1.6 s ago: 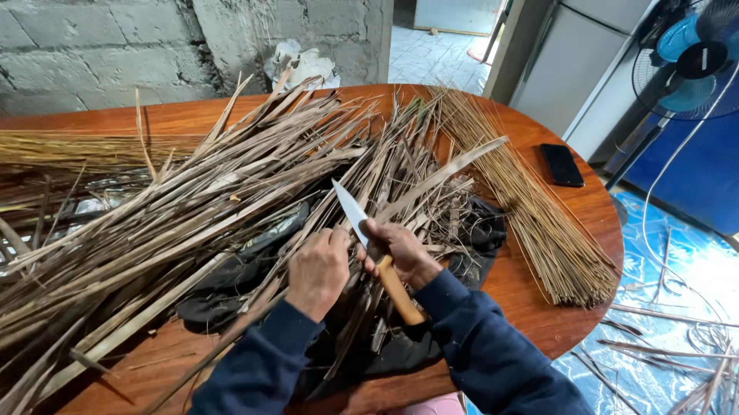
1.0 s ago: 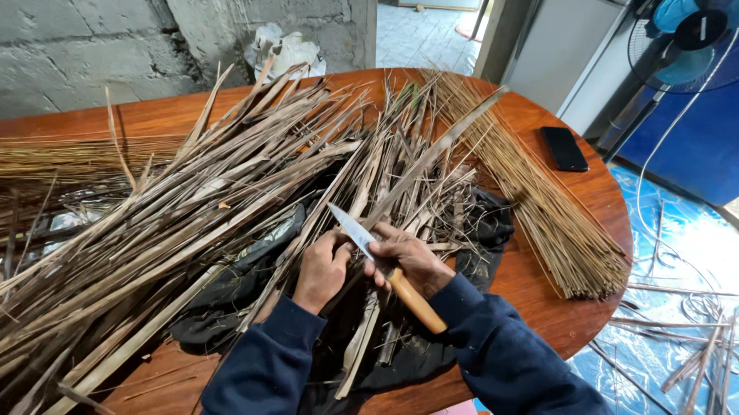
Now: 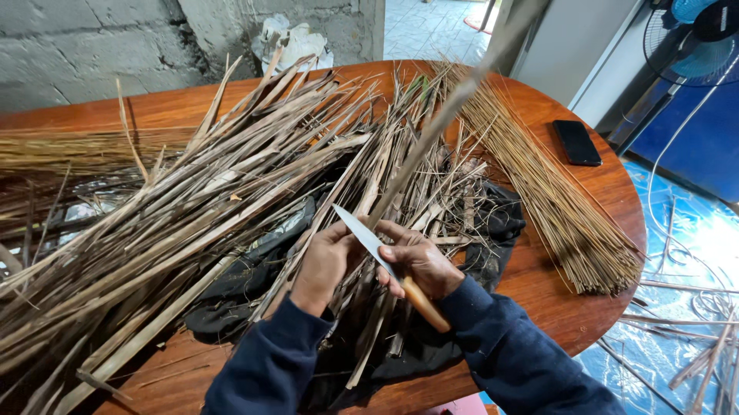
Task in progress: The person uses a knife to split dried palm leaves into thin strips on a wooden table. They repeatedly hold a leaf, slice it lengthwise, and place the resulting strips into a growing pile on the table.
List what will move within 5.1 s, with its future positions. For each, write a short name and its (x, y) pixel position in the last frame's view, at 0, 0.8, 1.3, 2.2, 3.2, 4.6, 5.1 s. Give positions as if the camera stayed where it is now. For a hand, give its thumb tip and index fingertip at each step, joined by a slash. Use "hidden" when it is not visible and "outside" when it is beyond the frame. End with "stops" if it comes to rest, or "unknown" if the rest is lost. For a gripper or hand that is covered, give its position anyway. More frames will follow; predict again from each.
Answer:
knife with wooden handle: (390, 266) (456, 233) (516, 231) (427, 204) (401, 261) (413, 272) (413, 258)
dried palm leaf strip: (416, 158) (402, 207) (563, 196) (452, 171) (439, 155) (453, 164) (371, 139)
left hand: (358, 232)/(374, 225) (339, 243)/(338, 240) (374, 237)/(368, 222) (389, 246)/(392, 244) (372, 245)/(377, 231) (372, 246)/(374, 249) (345, 220)/(350, 223)
right hand: (380, 249)/(363, 221) (455, 197)/(440, 167) (581, 155)/(551, 146) (428, 223)/(422, 189) (384, 237)/(379, 211) (402, 265)/(383, 235) (400, 249)/(393, 241)

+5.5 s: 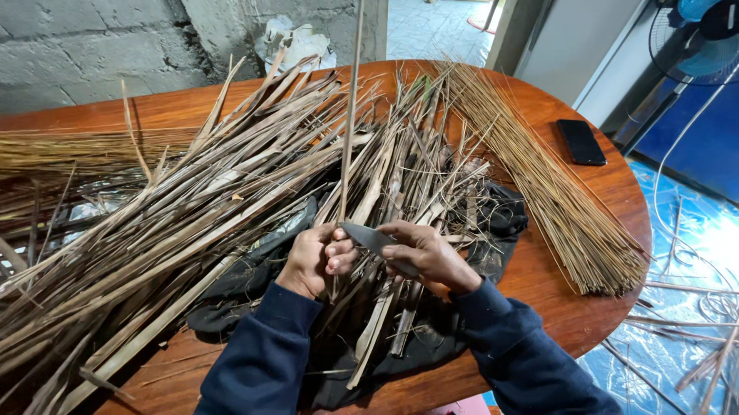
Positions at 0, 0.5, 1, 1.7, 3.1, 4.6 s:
knife with wooden handle: (393, 250) (395, 245) (398, 246) (465, 220) (478, 213) (386, 280)
dried palm leaf strip: (349, 144) (356, 140) (372, 141) (452, 191) (228, 180) (226, 236)
left hand: (341, 227)/(340, 233) (338, 224)/(340, 235) (343, 222)/(350, 235) (403, 265)/(409, 279) (214, 192)/(226, 192) (326, 202)/(314, 209)
right hand: (387, 246)/(380, 229) (388, 245)/(380, 227) (389, 242)/(383, 227) (457, 195)/(457, 177) (471, 190)/(471, 178) (371, 262)/(359, 240)

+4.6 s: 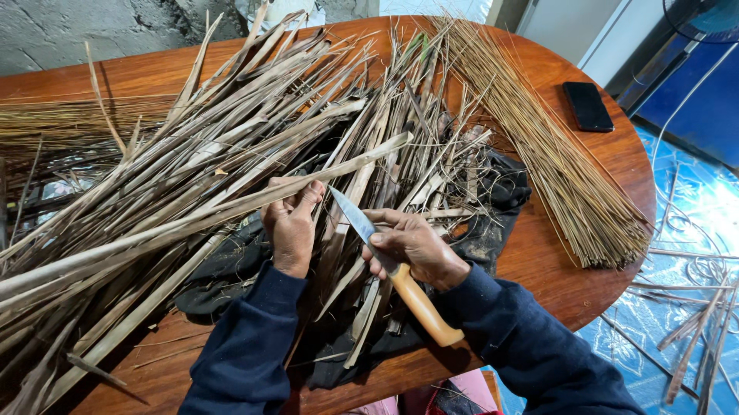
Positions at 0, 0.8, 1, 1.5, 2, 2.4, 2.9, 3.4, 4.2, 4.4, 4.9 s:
knife with wooden handle: (388, 258) (392, 259) (392, 252) (422, 224) (417, 225) (418, 221) (423, 217) (414, 229) (415, 228) (416, 228) (406, 252)
dried palm leaf strip: (214, 216) (222, 214) (231, 216) (223, 207) (206, 203) (190, 189) (331, 205) (325, 223) (321, 223) (330, 218) (358, 233)
left hand: (321, 176)/(309, 184) (340, 185)/(330, 178) (348, 194)/(338, 199) (314, 186)/(304, 196) (275, 189)/(265, 195) (235, 228)/(223, 240) (334, 231)/(317, 220) (340, 213)/(324, 205) (337, 200)/(332, 187) (343, 199)/(343, 190) (374, 218)/(377, 220)
right hand: (372, 240)/(358, 217) (374, 237)/(361, 216) (377, 229)/(366, 205) (409, 194)/(406, 183) (407, 199)/(402, 168) (412, 196)/(408, 173) (420, 185)/(418, 173) (406, 193)/(400, 191) (407, 191)/(401, 191) (407, 193)/(397, 188) (390, 226)/(371, 201)

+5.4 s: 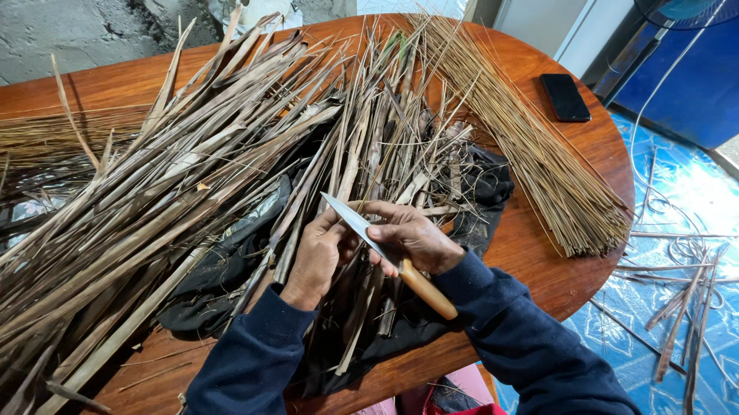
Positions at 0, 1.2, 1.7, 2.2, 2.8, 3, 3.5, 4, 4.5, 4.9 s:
knife with wooden handle: (388, 255) (402, 243) (408, 237) (394, 232) (388, 221) (380, 231) (372, 248) (366, 244) (368, 241) (391, 209)
dried palm leaf strip: (345, 236) (361, 224) (371, 232) (351, 218) (322, 208) (338, 213) (335, 221) (342, 227) (347, 231) (358, 231)
left hand: (351, 223)/(366, 210) (357, 226)/(360, 226) (366, 231)/(371, 233) (358, 215)/(355, 218) (311, 199)/(331, 188) (340, 215)/(351, 207) (329, 217)/(346, 208) (342, 226)/(359, 217) (341, 240)/(362, 227) (352, 225)/(358, 229)
right hand: (368, 231)/(350, 207) (380, 213)/(361, 194) (387, 207)/(377, 194) (379, 207)/(376, 172) (381, 210)/(358, 204) (377, 224)/(355, 187) (370, 243)/(348, 203) (362, 236)/(343, 203) (362, 234)/(341, 209) (387, 195)/(373, 176)

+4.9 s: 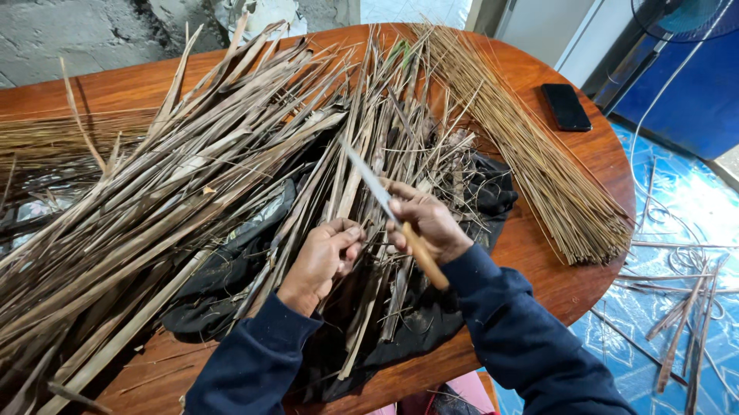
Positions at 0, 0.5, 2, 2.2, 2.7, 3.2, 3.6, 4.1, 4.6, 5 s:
knife with wooden handle: (395, 216) (387, 228) (387, 231) (415, 208) (406, 214) (415, 204) (403, 216) stops
dried palm leaf strip: (363, 236) (366, 233) (355, 224) (365, 229) (361, 225) (369, 220) hidden hidden hidden hidden
left hand: (357, 231)/(363, 234) (361, 234)/(366, 234) (351, 231)/(361, 225) (362, 236)/(368, 237) (357, 236)/(366, 235) (369, 237)/(371, 216) (311, 318)/(168, 360) (332, 258)/(308, 217) (361, 238)/(345, 207) (373, 248)/(358, 217)
right hand: (391, 202)/(378, 183) (384, 218)/(376, 203) (384, 221)/(370, 199) (413, 192)/(404, 176) (400, 201)/(393, 183) (410, 192)/(401, 176) (398, 204)/(390, 192) (395, 205)/(391, 195) stops

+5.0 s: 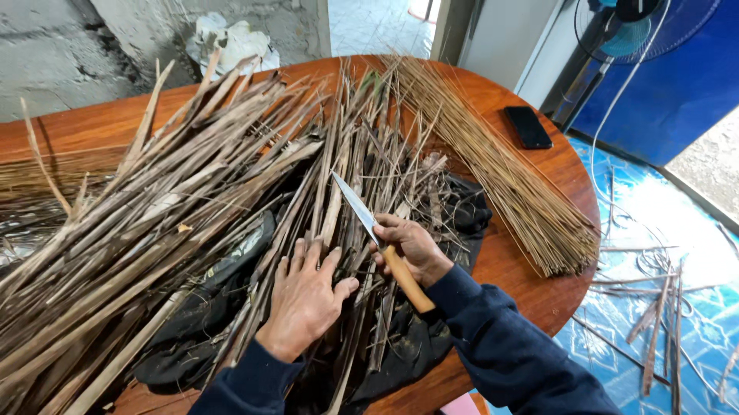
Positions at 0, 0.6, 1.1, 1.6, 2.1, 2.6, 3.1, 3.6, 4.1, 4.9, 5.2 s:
knife with wooden handle: (381, 242) (349, 221) (337, 192) (340, 230) (359, 241) (368, 251) (375, 247) (378, 241) (355, 273) (372, 253) (401, 240)
dried palm leaf strip: hidden (337, 245) (329, 218) (328, 244) (342, 266) (344, 274) (340, 268) (342, 274) (322, 268) (343, 265) (353, 269)
left hand: (354, 277)/(337, 245) (342, 257)/(346, 239) (336, 263)/(288, 208) (297, 267)/(285, 232) (342, 260)/(350, 254) (345, 268)/(351, 267) (341, 264)/(342, 262) (348, 272)/(349, 275) (323, 254)/(326, 252) (341, 266)/(346, 266) (351, 272)/(357, 274)
right hand: (375, 229)/(373, 222) (341, 204)/(331, 196) (327, 181)/(324, 168) (339, 223)/(325, 208) (354, 229)/(343, 216) (363, 240)/(350, 233) (368, 234)/(351, 214) (374, 231)/(362, 218) (348, 269)/(327, 243) (366, 243)/(351, 222) (389, 213)/(378, 191)

